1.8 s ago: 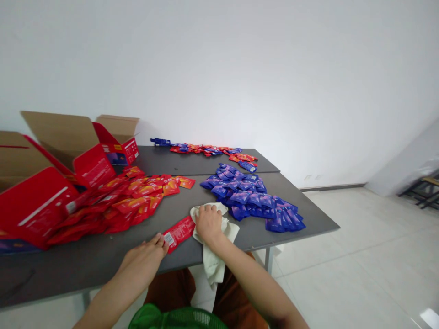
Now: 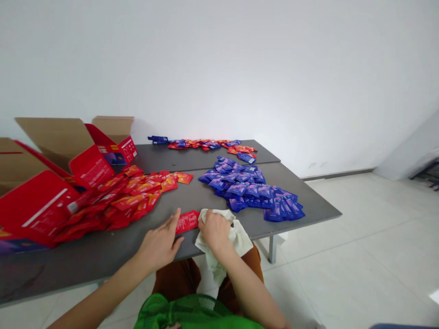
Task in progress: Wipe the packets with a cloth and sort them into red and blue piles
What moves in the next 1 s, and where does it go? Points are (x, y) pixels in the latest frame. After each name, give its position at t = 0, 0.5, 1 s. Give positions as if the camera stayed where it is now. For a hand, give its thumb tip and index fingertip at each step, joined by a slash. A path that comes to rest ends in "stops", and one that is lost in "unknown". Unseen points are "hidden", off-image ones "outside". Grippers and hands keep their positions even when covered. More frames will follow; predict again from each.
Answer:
white cloth: (226, 238) (218, 234) (216, 237)
red packet: (187, 221) (176, 210) (104, 186)
left hand: (179, 234)/(179, 212) (160, 222)/(164, 221) (95, 185)/(95, 184)
right hand: (202, 219)/(207, 219) (199, 208)/(204, 213) (193, 217)/(196, 222)

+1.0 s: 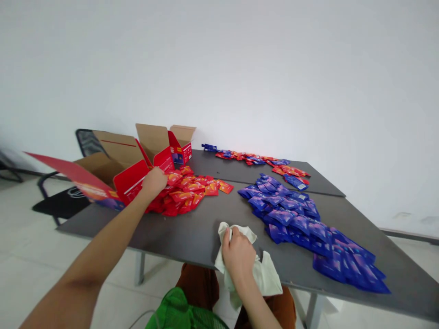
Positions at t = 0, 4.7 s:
white cloth: (248, 261) (259, 259)
left hand: (164, 176)/(164, 176) (236, 167)/(231, 166)
right hand: (229, 229)/(231, 236) (237, 230)/(240, 234)

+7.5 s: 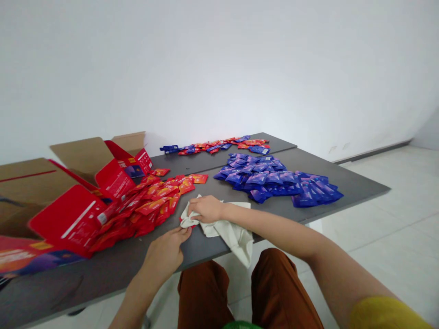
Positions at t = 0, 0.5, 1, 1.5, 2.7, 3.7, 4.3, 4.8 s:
white cloth: (225, 227) (223, 223) (231, 212) (223, 214) (225, 223) (230, 209) (233, 210) (232, 213)
red packet: (184, 222) (188, 217) (193, 213) hidden hidden (115, 182) (120, 196) hidden
left hand: (173, 244)/(191, 228) (183, 233)/(186, 237) (177, 224)/(183, 218) (180, 214)/(181, 210) unknown
right hand: (190, 219)/(188, 215) (190, 221)/(186, 219) (207, 195)/(205, 193) (196, 199)/(192, 197) (195, 216)/(188, 212) (206, 191)/(207, 192) (208, 191)/(211, 192) (208, 194)/(211, 196)

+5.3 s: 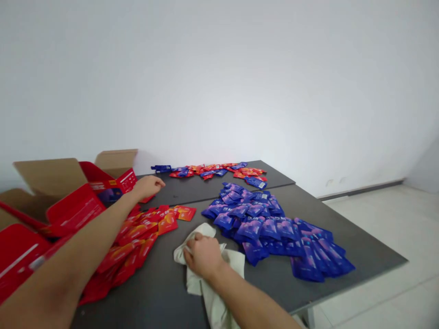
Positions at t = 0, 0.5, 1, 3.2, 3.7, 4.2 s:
white cloth: (214, 274) (198, 256) hidden (202, 286) (201, 295) (203, 291)
blue packet: (182, 172) (182, 172) (182, 172) hidden (168, 256) (173, 253)
left hand: (160, 187)/(164, 187) (180, 171)/(174, 173) (189, 176)/(183, 173) unknown
right hand: (184, 252)/(190, 251) (173, 271)/(179, 264) unknown

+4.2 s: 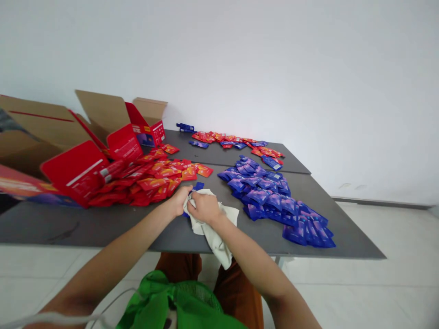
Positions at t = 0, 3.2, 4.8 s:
white cloth: (213, 224) (217, 225) (217, 242)
blue packet: (193, 196) (186, 206) (200, 170)
left hand: (194, 187)/(199, 192) (191, 192)/(191, 179) (193, 158)/(194, 156)
right hand: (192, 198)/(196, 196) (195, 199)/(200, 200) (194, 214)/(202, 215)

